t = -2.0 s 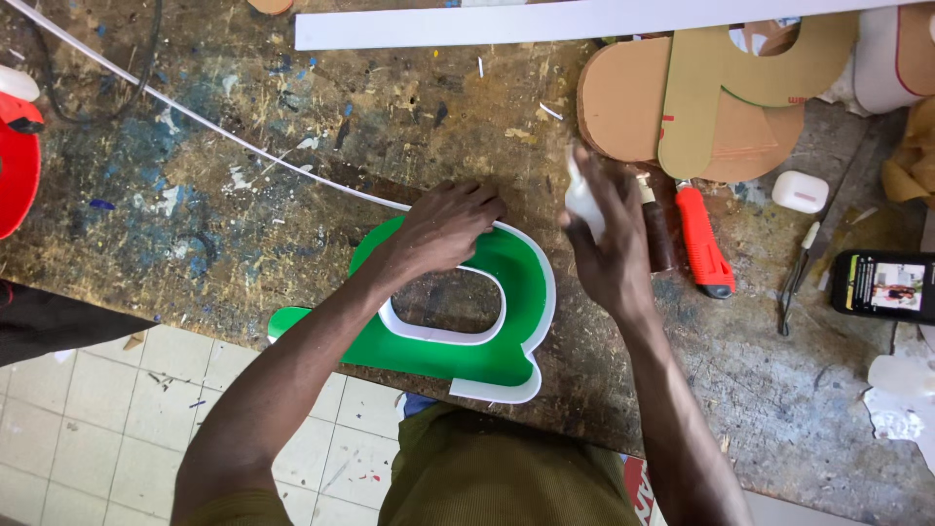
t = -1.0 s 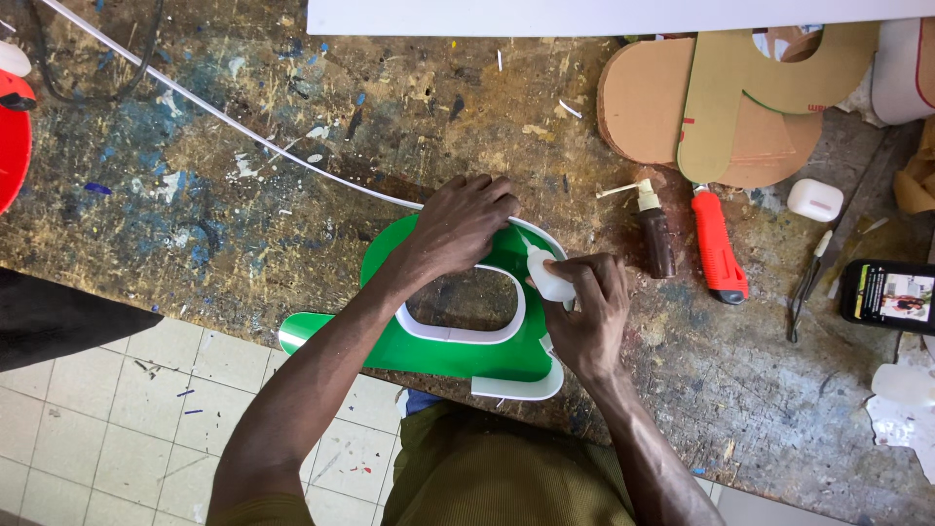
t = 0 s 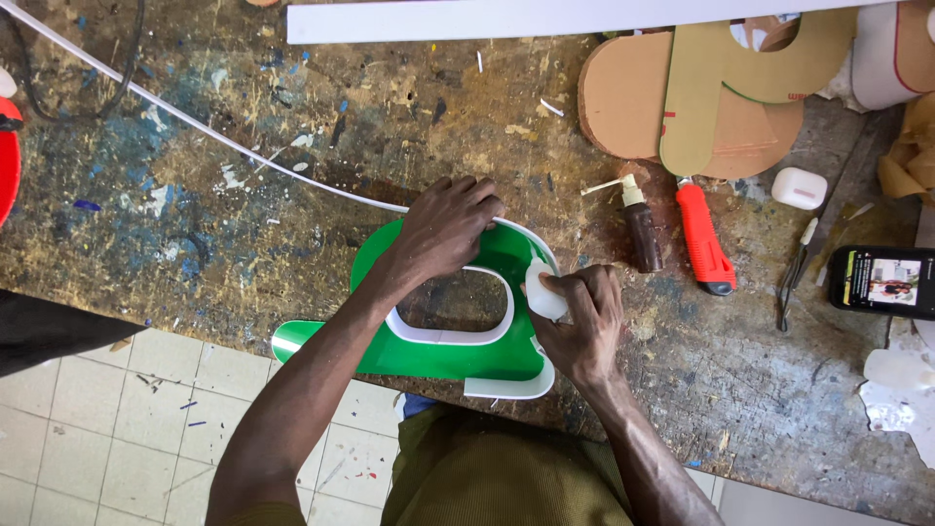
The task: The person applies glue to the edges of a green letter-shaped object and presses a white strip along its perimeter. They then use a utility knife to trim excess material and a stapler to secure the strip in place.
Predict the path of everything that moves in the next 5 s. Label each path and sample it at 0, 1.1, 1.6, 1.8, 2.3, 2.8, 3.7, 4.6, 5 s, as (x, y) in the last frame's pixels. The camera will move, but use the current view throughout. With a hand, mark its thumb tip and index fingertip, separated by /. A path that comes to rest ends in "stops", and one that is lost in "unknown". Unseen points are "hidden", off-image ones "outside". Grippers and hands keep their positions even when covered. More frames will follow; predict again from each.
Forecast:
long flexible white edging strip: (317, 183) (323, 186) (323, 185) (316, 183) (317, 180) (317, 179) (310, 174) (317, 172) (319, 161)
small white glue bottle: (544, 291) (541, 295) (542, 291) (564, 287) (546, 184) (536, 178) stops
brown spray bottle with long nozzle: (640, 228) (640, 228) (640, 228) (640, 228) (640, 228) (638, 210) (578, 271) (641, 235) (641, 235)
left hand: (482, 225)/(490, 218) (483, 224)/(488, 219) (477, 223)/(488, 218) (477, 223)/(487, 218) (488, 218)/(498, 210) (479, 217)/(501, 204) (473, 218)/(498, 216) (473, 225)/(498, 213) (450, 220)/(469, 209)
right hand: (535, 284)/(545, 282) (536, 289)/(544, 288) (538, 293)/(545, 285) (546, 282)/(567, 271) (524, 196)/(547, 183) (624, 207)/(660, 178) (569, 260)/(560, 279) (525, 235)/(522, 231) (524, 243)/(523, 241)

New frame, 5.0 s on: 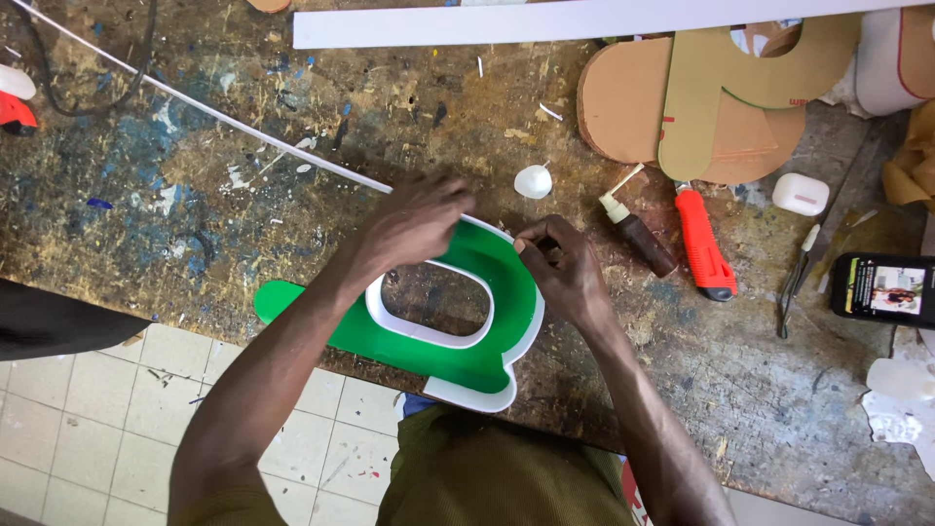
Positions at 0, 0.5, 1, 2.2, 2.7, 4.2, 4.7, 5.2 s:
green letter-shaped piece: (421, 307) (421, 293) (431, 273) (433, 270) (431, 274) (412, 307) (415, 310) (418, 312)
long flexible white edging strip: (318, 162) (329, 143) (344, 149) (350, 136) (346, 141) (332, 154) stops
small white glue bottle: (533, 181) (533, 181) (533, 181) (533, 181) (533, 181) (531, 175) (571, 282) (505, 271)
left hand: (448, 221)/(467, 211) (450, 229)/(459, 216) (431, 249)/(462, 215) (449, 231)/(467, 220) (436, 240)/(470, 225) (486, 230)/(474, 229) (494, 227)/(482, 226) (494, 217)/(487, 217)
right hand: (520, 244)/(519, 243) (513, 252)/(518, 241) (522, 246)/(518, 237) (516, 243)/(511, 235) (515, 248)/(513, 225) (523, 195)/(534, 163) (553, 293)/(578, 270) (499, 276)/(503, 266)

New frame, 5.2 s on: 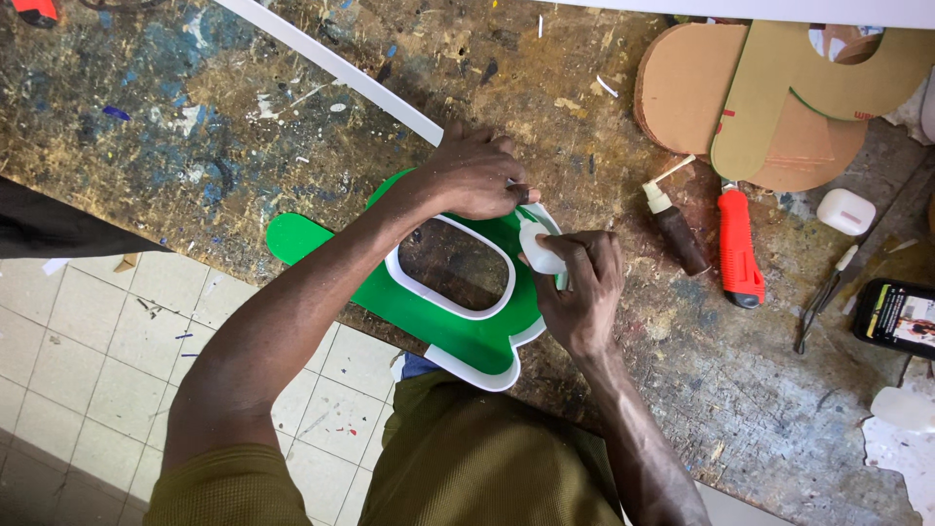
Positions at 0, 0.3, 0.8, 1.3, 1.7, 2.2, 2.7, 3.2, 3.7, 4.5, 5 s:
green letter-shaped piece: (440, 275) (440, 276) (440, 275) (440, 274) (441, 275) (439, 272) (440, 272) (437, 273) (436, 274) (461, 272) (495, 273)
long flexible white edging strip: (377, 92) (378, 93) (379, 93) (387, 98) (388, 102) (381, 101) (375, 96) (368, 95) (362, 93) (421, 77) (480, 85)
small white glue bottle: (539, 245) (533, 241) (527, 239) (545, 253) (558, 269) (626, 235) (598, 168) stops
brown spray bottle with long nozzle: (676, 232) (676, 232) (676, 232) (676, 232) (676, 232) (676, 232) (676, 232) (617, 270) (587, 250) (675, 233) (675, 233)
left hand: (535, 188)/(524, 188) (538, 189)/(523, 184) (542, 192)/(523, 185) (538, 191)/(518, 187) (539, 196)/(517, 191) (534, 200)/(504, 195) (530, 199)/(506, 193) (528, 184)/(500, 192) (533, 173)/(496, 196) (579, 204)/(545, 214) (586, 230)/(578, 219)
right hand: (532, 249)/(540, 239) (537, 245)/(534, 238) (531, 242)/(529, 236) (546, 257)/(547, 250) (558, 270)/(558, 266) (600, 235)/(641, 218) (584, 191)/(620, 167) (588, 280)/(580, 250) (563, 229)/(574, 249) (581, 237)/(579, 233) (606, 240)/(605, 229)

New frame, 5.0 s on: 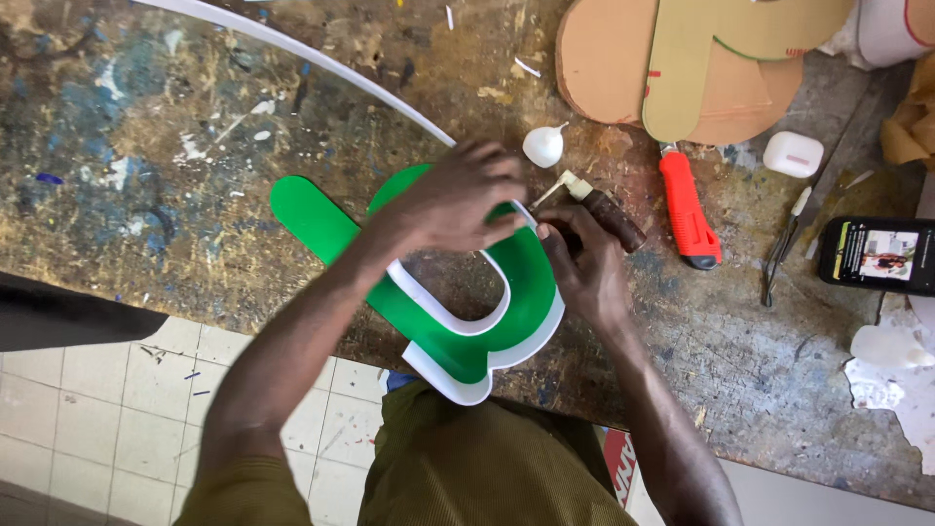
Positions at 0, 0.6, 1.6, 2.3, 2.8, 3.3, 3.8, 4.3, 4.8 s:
green letter-shaped piece: (435, 279) (425, 242) (425, 234) (425, 235) (420, 248) (415, 266) (415, 272) (422, 275) (414, 262)
long flexible white edging strip: (380, 92) (354, 77) (372, 91) (371, 92) (363, 85) (337, 83) (340, 96) (339, 103) (319, 78)
left hand: (520, 220)/(513, 210) (464, 168)/(470, 175) (486, 194)/(489, 194) (486, 194)/(498, 193) (478, 189)/(494, 192) (484, 192)/(499, 187) (500, 205)/(489, 190) (488, 196)/(489, 185) (442, 152)/(455, 150)
right hand: (537, 228)/(537, 217) (528, 210)/(520, 197) (519, 222)/(533, 204) (518, 219)/(531, 206) (524, 224)/(534, 205) (529, 222)/(521, 210) (518, 218)/(512, 206) (507, 199)/(504, 194) (511, 203)/(516, 194)

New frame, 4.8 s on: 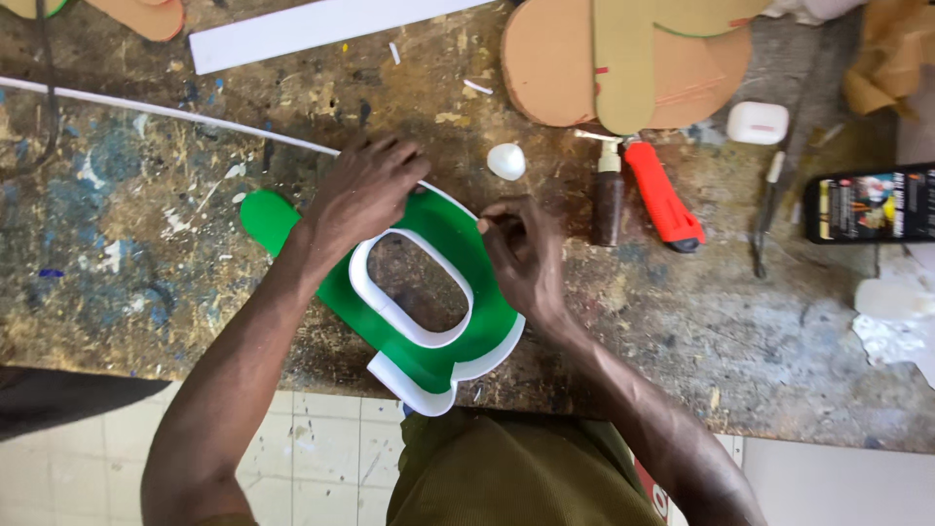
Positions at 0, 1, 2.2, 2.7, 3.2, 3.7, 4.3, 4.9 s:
green letter-shaped piece: (400, 294) (408, 253) (407, 258) (408, 263) (407, 262) (402, 275) (409, 298) (435, 303)
long flexible white edging strip: (275, 137) (306, 116) (321, 119) (319, 125) (318, 127) (305, 131) (274, 143) (267, 170)
small white glue bottle: (505, 161) (505, 161) (505, 161) (505, 161) (505, 161) (505, 161) (505, 161) (513, 245)
left hand: (411, 181)/(422, 177) (418, 182)/(432, 186) (426, 194)/(439, 201) (427, 200)/(444, 196) (433, 197)/(444, 194) (419, 194)/(444, 189) (452, 201)/(449, 183) (445, 199)/(441, 181)
right hand: (482, 222)/(485, 212) (487, 215)/(485, 205) (478, 212)/(484, 186) (476, 221)/(489, 199) (476, 225)/(497, 201) (477, 225)/(500, 197) (499, 196)/(538, 142) (495, 263)/(523, 233)

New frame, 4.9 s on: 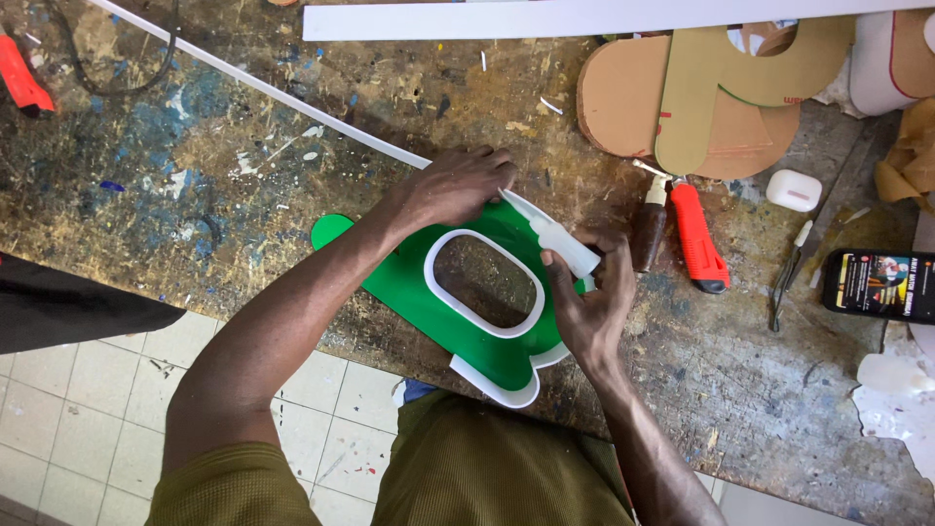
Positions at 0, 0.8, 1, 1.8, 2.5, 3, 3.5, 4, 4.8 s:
long flexible white edging strip: (351, 134) (345, 147) (345, 147) (349, 152) (354, 157) (356, 158) (352, 157) (351, 157) (346, 161)
small white glue bottle: (562, 245) (539, 236) (540, 237) (545, 242) (558, 251) (612, 255) (556, 166) (545, 157) (545, 157)
brown spray bottle with long nozzle: (649, 228) (649, 228) (649, 228) (649, 228) (649, 228) (649, 228) (649, 228) (659, 209) (601, 272)
left hand: (499, 199)/(501, 181) (480, 195)/(502, 184) (482, 200)/(501, 186) (474, 207)/(500, 185) (488, 205)/(499, 185) (480, 210)/(498, 184) (498, 200)/(504, 183) (517, 196)/(508, 182) (540, 196)/(509, 195)
right hand: (549, 254)/(580, 233) (518, 239)/(536, 225) (521, 238)/(538, 224) (528, 237)/(547, 228) (542, 238)/(555, 231) (583, 248)/(609, 239) (544, 183)/(554, 148) (654, 198)/(670, 189) (568, 280)/(570, 263)

